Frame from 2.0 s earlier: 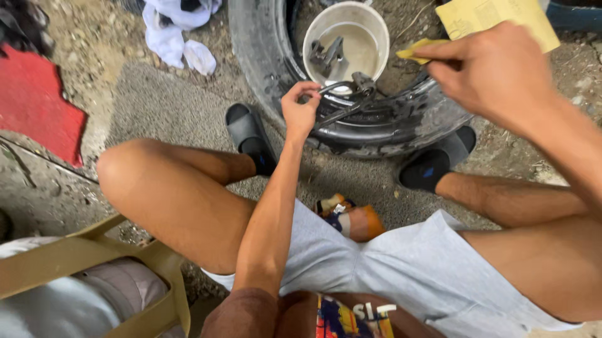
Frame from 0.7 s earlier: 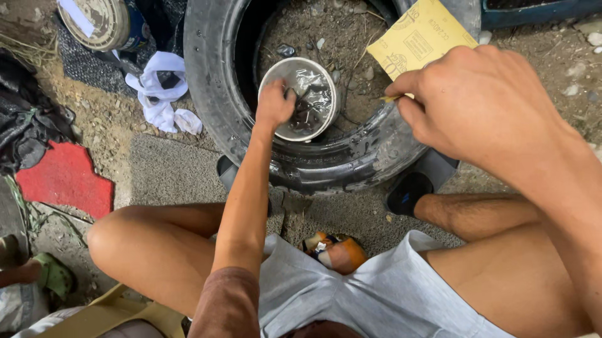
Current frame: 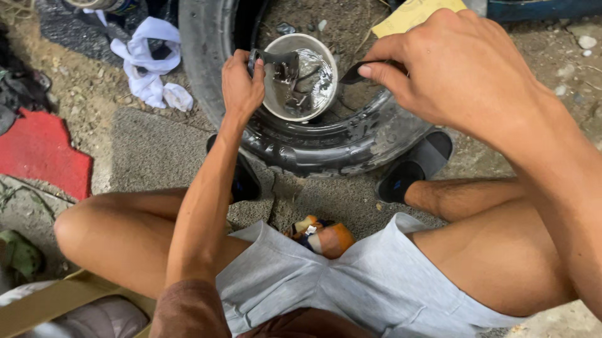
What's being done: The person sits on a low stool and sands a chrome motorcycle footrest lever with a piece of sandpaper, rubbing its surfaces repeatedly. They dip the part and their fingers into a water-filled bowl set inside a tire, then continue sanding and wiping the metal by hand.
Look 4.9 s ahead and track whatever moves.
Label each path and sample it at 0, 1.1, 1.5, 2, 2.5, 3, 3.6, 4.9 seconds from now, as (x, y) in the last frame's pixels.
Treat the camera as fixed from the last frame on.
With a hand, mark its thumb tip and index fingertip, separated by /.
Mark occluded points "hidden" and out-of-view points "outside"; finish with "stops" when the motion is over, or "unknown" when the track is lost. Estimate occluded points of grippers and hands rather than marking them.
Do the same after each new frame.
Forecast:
chrome motorcycle footrest lever: (278, 64) (286, 135) (284, 136) (289, 134) (299, 139) (302, 144) stops
small folded piece of black and yellow sandpaper: (356, 72) (305, 94) (317, 86) (337, 68) (355, 73) (353, 80) (353, 70) (365, 74)
left hand: (259, 60)/(251, 58) (267, 169)/(259, 158) (280, 166)/(247, 156) (254, 145)/(264, 148) (274, 159)/(271, 152) (277, 159)/(277, 148) (263, 130)/(263, 126) (305, 118)/(302, 125)
right hand: (371, 75)/(376, 64) (316, 96)/(318, 84) (323, 88)/(324, 76) (339, 67)/(348, 56) (364, 74)/(368, 65) (356, 79)/(364, 68) (370, 71)/(373, 57) (375, 73)/(382, 60)

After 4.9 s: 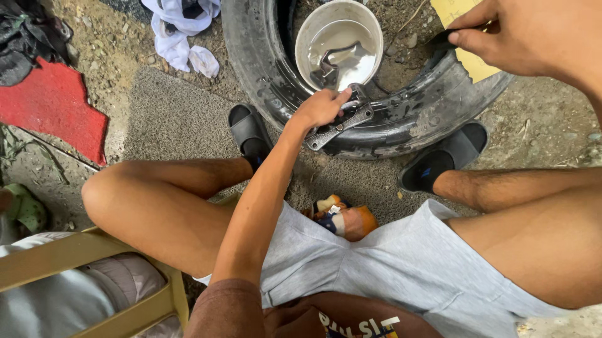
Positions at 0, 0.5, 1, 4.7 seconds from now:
chrome motorcycle footrest lever: (342, 118) (337, 117) (337, 117) (339, 107)
small folded piece of black and yellow sandpaper: (439, 40) (434, 6) outside (442, 22)
left hand: (350, 90)/(342, 100) (318, 68)/(318, 60) (337, 49)/(335, 47) (321, 82)/(323, 72)
right hand: (454, 39)/(461, 26) (450, 5)/outside outside (468, 17)/(460, 14)

